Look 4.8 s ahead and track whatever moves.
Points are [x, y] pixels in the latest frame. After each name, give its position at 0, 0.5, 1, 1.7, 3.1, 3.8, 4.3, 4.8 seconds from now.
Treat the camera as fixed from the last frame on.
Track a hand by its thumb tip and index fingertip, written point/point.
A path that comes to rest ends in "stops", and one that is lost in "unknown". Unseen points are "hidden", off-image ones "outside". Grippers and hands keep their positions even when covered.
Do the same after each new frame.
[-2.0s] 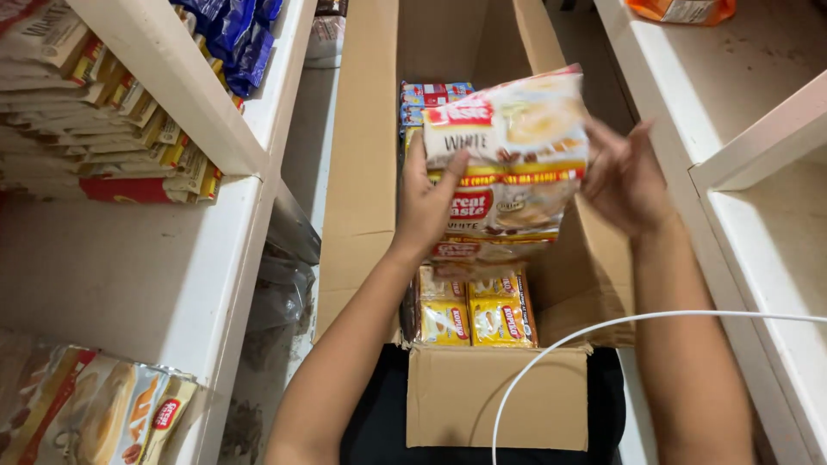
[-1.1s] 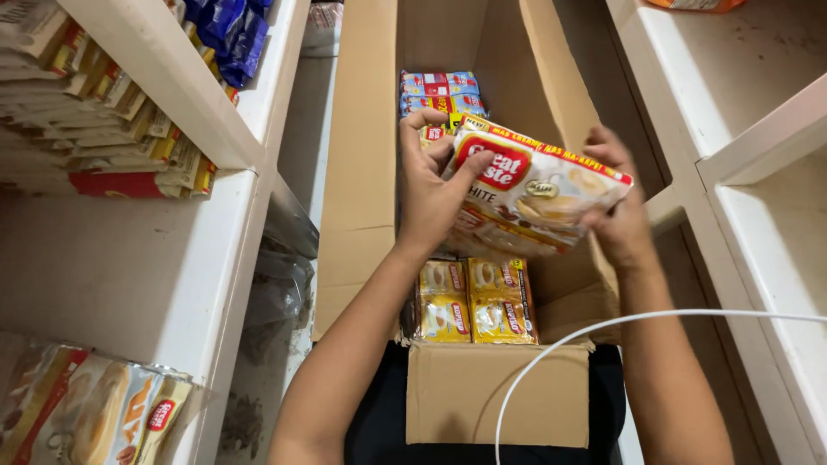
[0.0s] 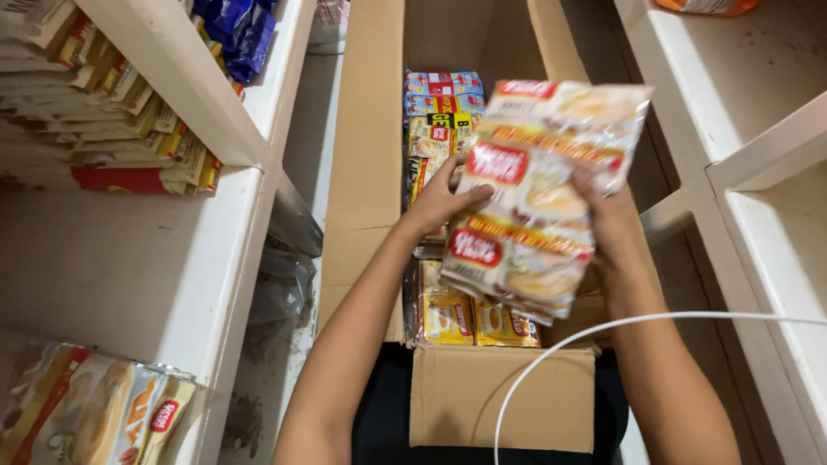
white Great Taste coffee sachet strip bundle: [543, 196] [524, 119] [497, 63] [468, 132] [463, 140] stops
cream-yellow Great Taste coffee sachet bundle: [88, 403] [88, 403] [88, 403] [88, 403] [88, 403] [88, 403] [88, 403] [57, 415]
left hand: [486, 183]/[479, 160] [435, 136]/[407, 113] [447, 242]/[444, 239] [443, 226]/[444, 227] [448, 204]/[448, 196] [446, 208]/[453, 189] [326, 378]/[333, 352] outside/[26, 452]
right hand: [581, 172]/[572, 159] [583, 89]/[579, 79] [496, 70]/[512, 66] [472, 149]/[479, 145] [433, 186]/[445, 158] [459, 268]/[452, 253] [430, 312]/[411, 287] [423, 329]/[400, 303]

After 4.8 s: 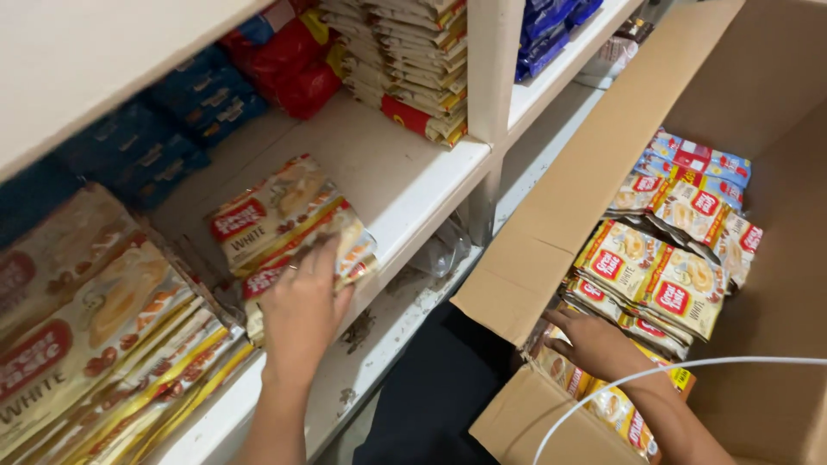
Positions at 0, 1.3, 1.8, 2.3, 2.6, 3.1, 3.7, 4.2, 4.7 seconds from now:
cream-yellow Great Taste coffee sachet bundle: [291, 239] [543, 271] [633, 331] [653, 339] [620, 317] [609, 295] [594, 296] [710, 315] [699, 318]
left hand: [347, 292]/[328, 238] [483, 232]/[510, 229] [618, 291]/[596, 235] [619, 303]/[628, 291] [610, 285]/[640, 299] [591, 263]/[647, 290] [594, 257]/[673, 285] [584, 234]/[627, 240] [686, 294]/[687, 261]
right hand: [551, 347]/[542, 314] [628, 253]/[611, 249] [707, 347]/[712, 330] [772, 356]/[796, 360] [725, 343]/[710, 289] [636, 330]/[684, 284] [690, 359]/[715, 319] [788, 363]/outside outside/[824, 312]

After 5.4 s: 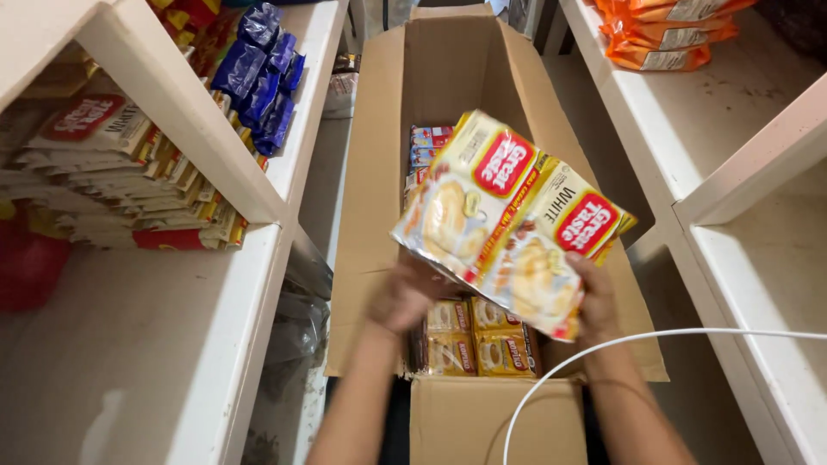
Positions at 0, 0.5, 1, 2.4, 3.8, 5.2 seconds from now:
cream-yellow Great Taste coffee sachet bundle: [514, 222] [486, 297] [469, 314] [448, 310] [456, 321] [456, 321]
cream-yellow Great Taste coffee sachet bundle: hidden hidden hidden outside outside [487, 290]
left hand: [429, 257]/[436, 215] [462, 301]/[438, 235] [460, 315]/[462, 286] [420, 341]/[418, 303] outside [449, 290]/[448, 273]
right hand: [569, 255]/[548, 237] [516, 298]/[528, 265] [504, 318]/[489, 283] [463, 346]/[457, 319] [463, 325]/[453, 308] [534, 292]/[556, 273]

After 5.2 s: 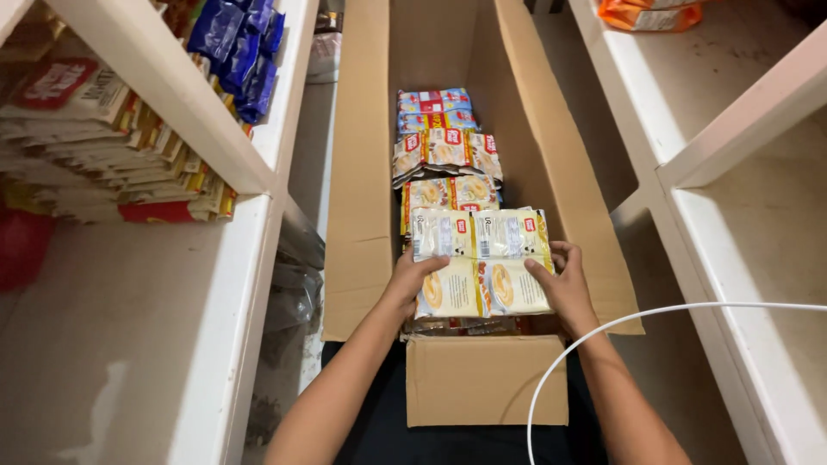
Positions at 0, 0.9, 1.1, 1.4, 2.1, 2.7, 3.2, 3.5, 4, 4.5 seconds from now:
cream-yellow Great Taste coffee sachet bundle: [482, 262] [483, 248] [431, 263] [440, 252] [526, 219] [526, 230] [522, 229] [473, 210] [470, 246] [462, 287]
left hand: [445, 263]/[443, 246] [420, 249]/[454, 243] [416, 244]/[452, 235] [418, 248]/[455, 234] [435, 274]/[436, 260] [478, 258]/[448, 224] [449, 241]/[453, 217] [445, 219]/[446, 207] [429, 256]/[411, 219] [432, 314]/[439, 269]
right hand: [529, 263]/[551, 244] [549, 246]/[544, 225] [492, 309]/[474, 253] [505, 294]/[470, 256] [554, 246]/[569, 223] [590, 261]/[566, 234] [555, 223]/[562, 196] [592, 225]/[540, 195] [514, 251]/[507, 235] [499, 286]/[509, 250]

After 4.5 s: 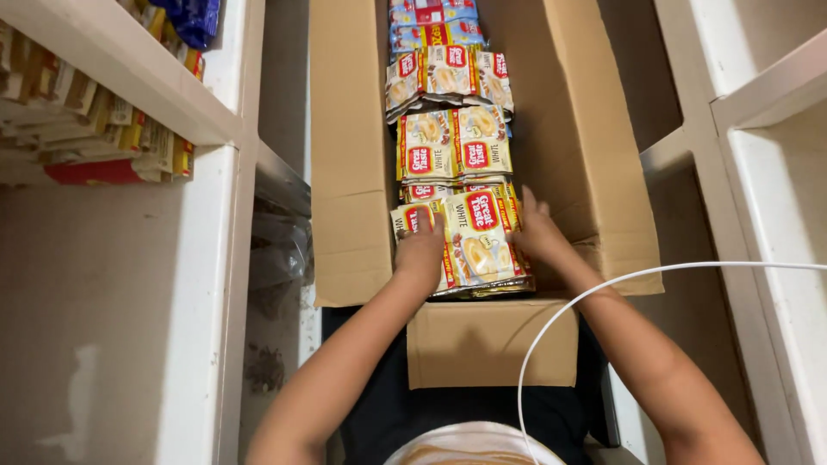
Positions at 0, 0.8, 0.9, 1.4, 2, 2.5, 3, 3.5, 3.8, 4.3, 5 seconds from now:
cream-yellow Great Taste coffee sachet bundle: [460, 239] [460, 237] [456, 239] [440, 252] [456, 247] [464, 222] [456, 175] [464, 185] [462, 194] [447, 220] [459, 175]
left hand: [428, 272]/[435, 222] [435, 267]/[451, 216] [441, 259]/[448, 229] [259, 408]/[235, 363] [431, 231]/[429, 203] [400, 170]/[393, 114] [400, 147]/[389, 108] [404, 152]/[399, 111] [402, 160]/[372, 126] [465, 302]/[453, 314] [423, 268]/[420, 278]
right hand: [502, 238]/[513, 198] [493, 256]/[489, 214] [495, 254]/[487, 218] [452, 295]/[448, 276] [495, 234]/[511, 218] [501, 223]/[521, 206] [489, 220]/[496, 192] [489, 206]/[510, 181] [489, 208]/[508, 198] [469, 238]/[480, 223] [503, 229]/[504, 196]

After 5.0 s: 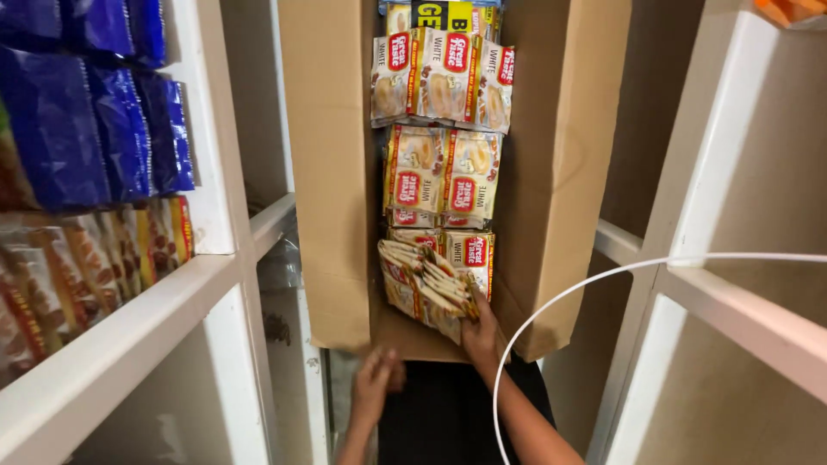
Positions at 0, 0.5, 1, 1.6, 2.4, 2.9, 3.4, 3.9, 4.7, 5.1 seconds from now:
white Great Taste coffee sachet strip bundle: [442, 79] [442, 79] [442, 79] [442, 79] [442, 79] [442, 79] [442, 79] [444, 67] [442, 34] [443, 28]
cream-yellow Great Taste coffee sachet bundle: [429, 284] [423, 247] [437, 259] [336, 171] [426, 6] [432, 38] [434, 23] outside stops
left hand: [393, 349]/[392, 343] [400, 256]/[375, 243] [431, 299]/[417, 287] [363, 240]/[343, 203] [409, 70]/[386, 55] [409, 41]/[395, 29] [404, 21]/[401, 23] [412, 71]/[378, 56] [398, 55]/[384, 59] [396, 50]/[391, 50]
right hand: [465, 316]/[471, 287] [460, 265]/[472, 253] [465, 279]/[481, 264] [489, 209]/[440, 211] [477, 71]/[481, 66] [494, 45]/[498, 40] [485, 31]/[496, 2] [479, 100]/[509, 92] [478, 85]/[488, 92] [479, 68]/[479, 78]

